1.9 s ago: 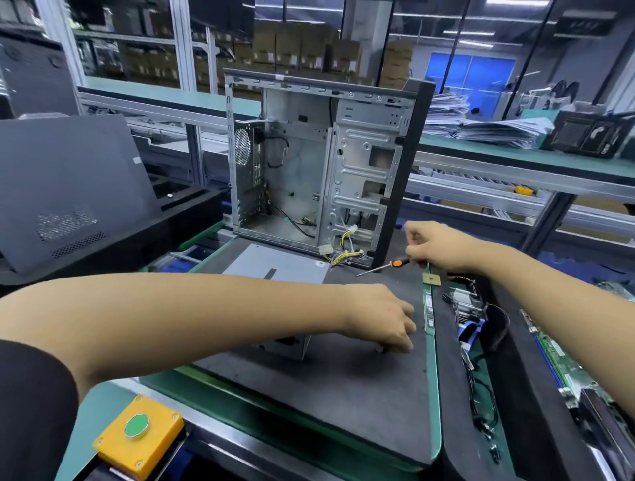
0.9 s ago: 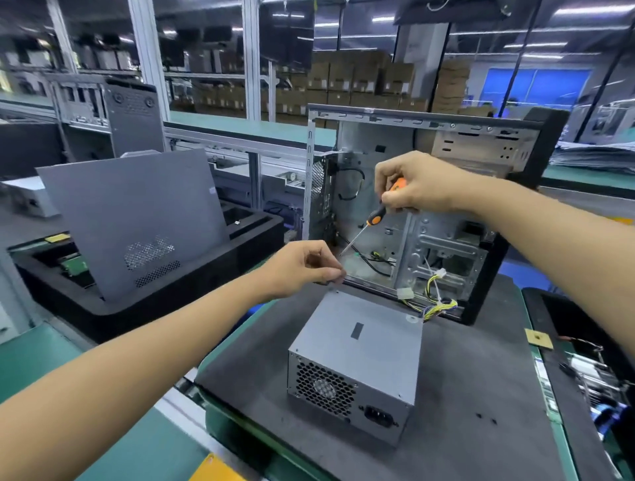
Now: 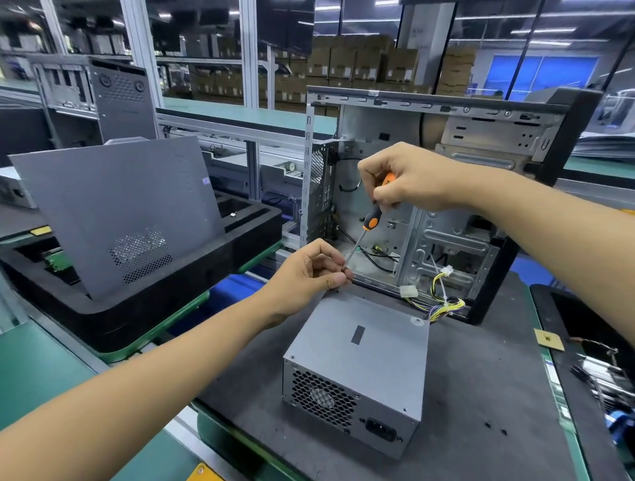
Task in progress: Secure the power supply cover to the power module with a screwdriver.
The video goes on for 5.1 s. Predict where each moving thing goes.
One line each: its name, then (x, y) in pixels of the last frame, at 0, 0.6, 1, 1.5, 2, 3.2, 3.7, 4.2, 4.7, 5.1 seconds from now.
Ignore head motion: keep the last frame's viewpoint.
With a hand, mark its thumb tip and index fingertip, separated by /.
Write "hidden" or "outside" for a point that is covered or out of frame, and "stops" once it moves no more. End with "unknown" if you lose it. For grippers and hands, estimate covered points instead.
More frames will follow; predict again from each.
orange and black screwdriver: (373, 221) (372, 220) (364, 223) (349, 238) (344, 240) (341, 239) (343, 240) (341, 238) (341, 239) (342, 243)
left hand: (343, 279)/(342, 266) (337, 275)/(340, 266) (339, 275)/(334, 260) (341, 288)/(345, 272) (335, 287)/(343, 272) (342, 286)/(338, 281) (344, 277)/(336, 278) (337, 272)/(345, 277) (338, 291)/(339, 283) (342, 291)/(347, 283)
right hand: (382, 201)/(382, 201) (381, 199)/(380, 199) (370, 207)/(367, 206) (352, 223)/(350, 220) (342, 221)/(345, 220) (342, 218)/(340, 210) (343, 220)/(331, 206) (355, 212)/(340, 209) (349, 217)/(338, 212) (342, 222)/(344, 220)

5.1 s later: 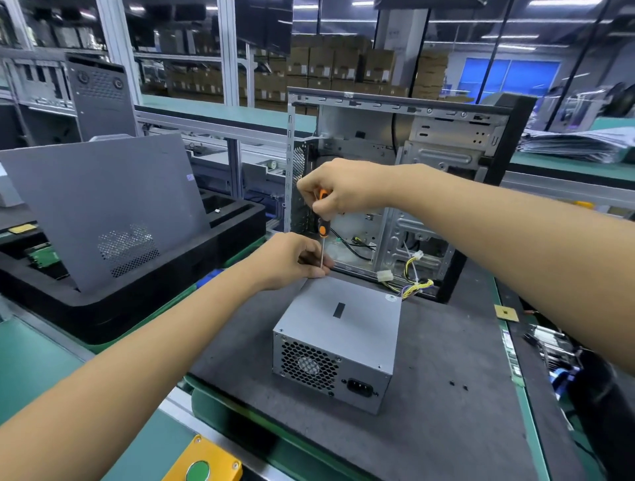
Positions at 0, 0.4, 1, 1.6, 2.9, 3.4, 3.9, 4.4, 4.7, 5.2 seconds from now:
left hand: (324, 274)/(329, 267) (325, 274)/(325, 266) (328, 263)/(333, 260) (332, 257)/(327, 252) (328, 253)/(337, 244) (336, 228)/(335, 224) (348, 221)/(338, 219) (334, 219)/(334, 218) (333, 226)/(331, 220) (340, 228)/(336, 217)
right hand: (322, 210)/(324, 208) (333, 210)/(314, 203) (322, 201)/(313, 195) (322, 200)/(321, 197) (333, 200)/(317, 199) (309, 192)/(311, 192) (333, 195)/(336, 199) (324, 205)/(347, 203) (321, 214)/(317, 199) (311, 208)/(320, 197)

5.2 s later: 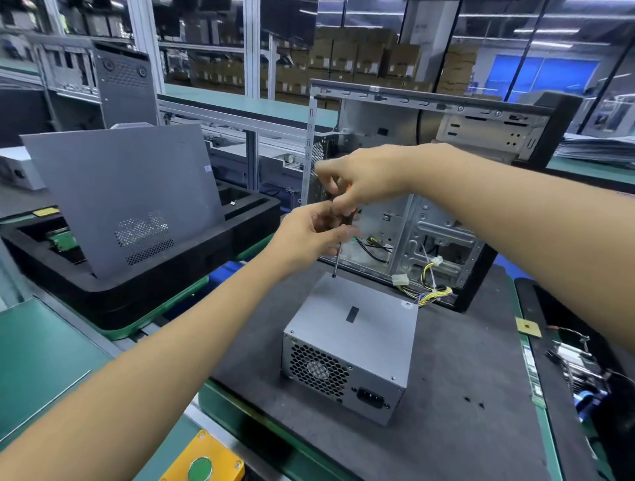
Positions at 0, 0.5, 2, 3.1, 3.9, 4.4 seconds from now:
orange and black screwdriver: (344, 222) (338, 219) (342, 223) (343, 225) (379, 211) (515, 239)
left hand: (357, 229)/(354, 218) (344, 225)/(350, 220) (340, 232)/(346, 226) (340, 249)/(343, 238) (386, 238)/(376, 229) (466, 404)/(472, 382)
right hand: (328, 208)/(338, 196) (333, 197)/(332, 189) (342, 188)/(329, 180) (337, 194)/(335, 187) (388, 169)/(370, 184) (512, 196)/(515, 204)

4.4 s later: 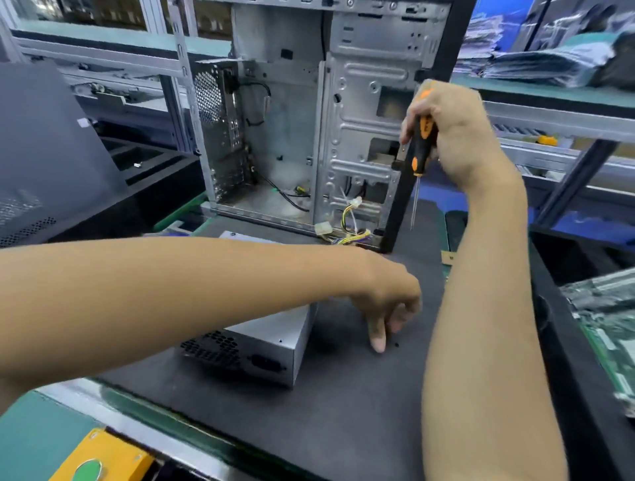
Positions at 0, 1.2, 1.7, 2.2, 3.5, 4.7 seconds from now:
orange and black screwdriver: (418, 165) (348, 134) (338, 143) (338, 147) (327, 166) (318, 184)
small black screw: hidden (308, 194) (311, 201) (311, 206) (315, 227) hidden
left hand: (380, 348)/(388, 324) (303, 192)/(302, 197) (309, 209)/(307, 207) (305, 211)/(311, 208) (314, 234)/(311, 216) (318, 250)/(316, 233)
right hand: (411, 113)/(413, 122) (361, 92)/(365, 89) (345, 101)/(348, 99) (345, 101)/(347, 101) (317, 125)/(324, 121) (304, 153)/(290, 131)

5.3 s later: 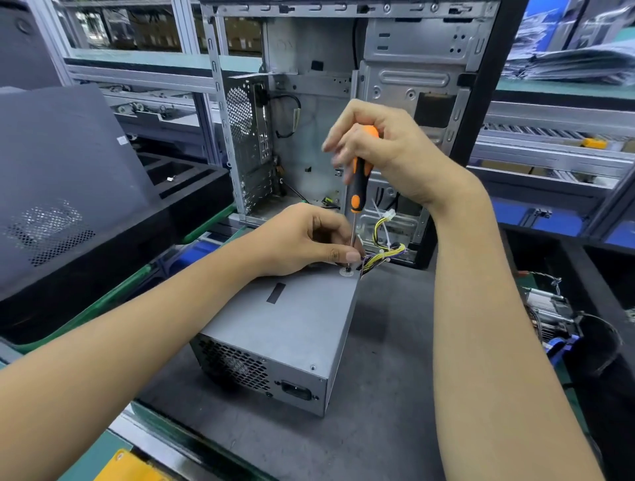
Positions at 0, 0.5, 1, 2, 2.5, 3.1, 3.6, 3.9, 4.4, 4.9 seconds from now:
orange and black screwdriver: (356, 201) (353, 203) (350, 201) (349, 203) (359, 192) (349, 201) (347, 193) (347, 194) (344, 196) (348, 199)
left hand: (359, 257)/(351, 256) (361, 242)/(353, 236) (349, 238)/(361, 235) (361, 242)/(370, 219) (359, 199)/(358, 196) (368, 216)/(367, 198) (357, 200)/(366, 191) (362, 201)/(362, 195) (357, 204)/(347, 202) (355, 210)/(360, 196)
right hand: (343, 154)/(336, 153) (338, 160)/(327, 160) (343, 150)/(319, 154) (334, 152)/(321, 147) (347, 158)/(357, 149) (326, 165)/(342, 154) (333, 173)/(321, 151) (335, 159)/(333, 159) (327, 162)/(321, 169) (335, 167)/(317, 165)

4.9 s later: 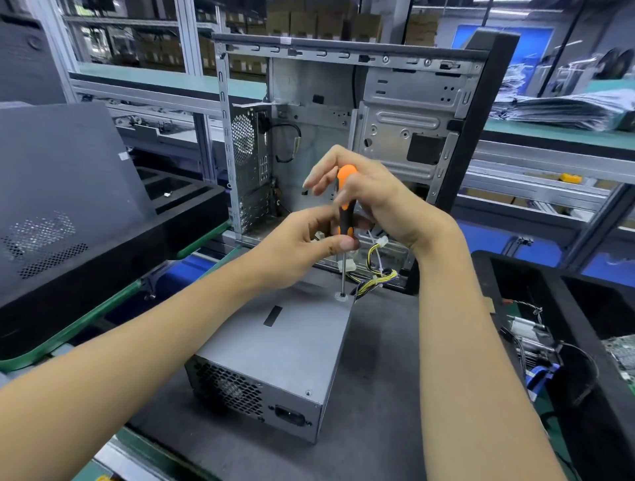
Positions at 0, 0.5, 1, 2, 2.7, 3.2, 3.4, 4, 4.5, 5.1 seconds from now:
orange and black screwdriver: (346, 228) (346, 230) (347, 233) (479, 207) (426, 198) (353, 193) (315, 198) (225, 227) (204, 235) (175, 262)
small black screw: hidden hidden hidden (427, 400) (371, 345) (326, 299) (305, 279) (234, 305) (214, 314) (174, 350)
left hand: (352, 238)/(356, 224) (343, 230)/(351, 216) (342, 236)/(351, 218) (425, 371)/(427, 346) (405, 304)/(405, 294) (335, 281)/(332, 272) (307, 290)/(297, 282) (238, 315)/(229, 305) (216, 322)/(208, 314) (200, 342)/(193, 335)
right hand: (335, 199)/(318, 195) (351, 194)/(320, 197) (356, 186)/(319, 198) (498, 163)/(475, 167) (428, 148)/(416, 159) (360, 144)/(349, 151) (319, 146)/(304, 155) (217, 169)/(212, 181) (200, 174)/(188, 182) (162, 206)/(159, 213)

